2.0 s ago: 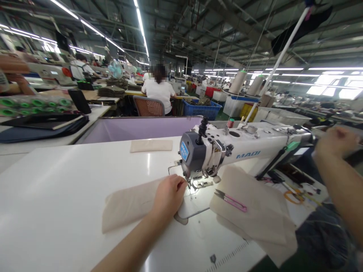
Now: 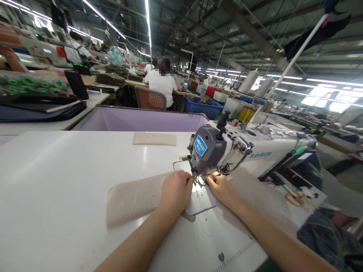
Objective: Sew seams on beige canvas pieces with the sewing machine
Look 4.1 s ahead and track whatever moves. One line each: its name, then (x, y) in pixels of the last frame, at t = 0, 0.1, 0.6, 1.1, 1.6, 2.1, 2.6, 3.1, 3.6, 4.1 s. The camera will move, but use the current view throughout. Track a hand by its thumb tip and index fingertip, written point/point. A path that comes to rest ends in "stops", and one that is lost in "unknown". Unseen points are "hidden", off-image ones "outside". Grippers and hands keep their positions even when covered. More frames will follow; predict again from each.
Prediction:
folded beige canvas piece: (141, 198) (141, 198) (141, 198) (141, 198) (141, 198) (141, 198) (141, 198) (141, 198) (161, 227) (169, 232)
left hand: (190, 179)/(191, 189) (190, 179)/(191, 189) (190, 179)/(191, 186) (190, 179)/(191, 187) (190, 178)/(191, 187) (190, 179)/(190, 188) (189, 181)/(190, 187) (184, 178)/(188, 181) (191, 223)/(191, 203) (199, 223)/(199, 204)
right hand: (206, 176)/(209, 187) (206, 176)/(209, 187) (200, 180)/(200, 184) (198, 179)/(202, 186) (198, 179)/(205, 187) (199, 180)/(206, 188) (213, 167)/(216, 172) (266, 185)/(263, 185) (247, 194)/(239, 189) (208, 212)/(200, 211)

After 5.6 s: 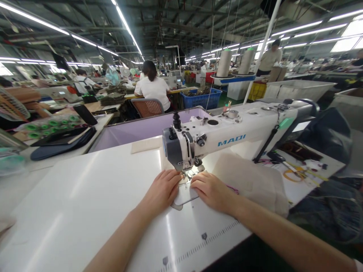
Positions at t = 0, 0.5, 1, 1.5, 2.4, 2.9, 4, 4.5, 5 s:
folded beige canvas piece: (167, 172) (167, 172) (166, 170) (167, 170) (166, 169) (166, 169) (160, 174) (156, 202) (158, 204)
left hand: (178, 183)/(185, 180) (178, 183)/(185, 179) (177, 183)/(184, 179) (178, 184)/(184, 179) (178, 183)/(184, 178) (178, 183)/(183, 177) (179, 186)/(183, 179) (187, 201)/(188, 195) (186, 207)/(193, 203)

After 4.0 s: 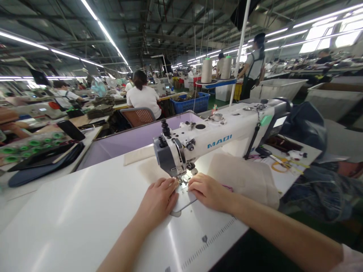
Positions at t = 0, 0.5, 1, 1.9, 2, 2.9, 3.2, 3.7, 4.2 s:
folded beige canvas piece: (156, 184) (155, 213) (157, 215) (155, 205) (155, 204) (151, 192) (151, 191) (150, 191) (151, 210)
left hand: (177, 193)/(179, 185) (185, 206)/(186, 200) (185, 213)/(192, 207) (183, 204)/(188, 196) (182, 203)/(187, 193) (181, 198)/(180, 182) (182, 197)/(180, 182) (182, 198)/(180, 182) (179, 213)/(181, 216)
right hand: (191, 190)/(189, 195) (193, 193)/(186, 197) (196, 197)/(189, 202) (192, 192)/(186, 194) (193, 190)/(185, 192) (195, 190)/(186, 192) (196, 190)/(186, 192) (196, 190)/(186, 193) (193, 191)/(188, 195)

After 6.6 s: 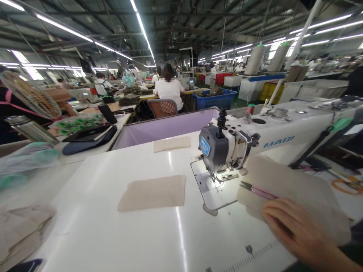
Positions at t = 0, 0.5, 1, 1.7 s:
right hand: (268, 218)/(264, 217) (269, 216)/(265, 216) (286, 241)/(285, 241) outside

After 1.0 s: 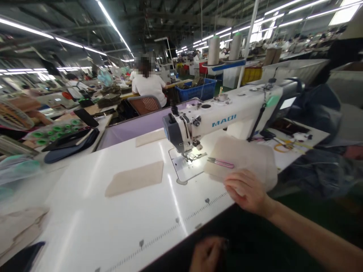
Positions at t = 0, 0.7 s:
small metal bobbin case: (225, 243) (239, 219)
left hand: (222, 236)/(228, 243) (239, 222)/(235, 208)
right hand: (228, 191)/(226, 191) (244, 228)/(240, 209)

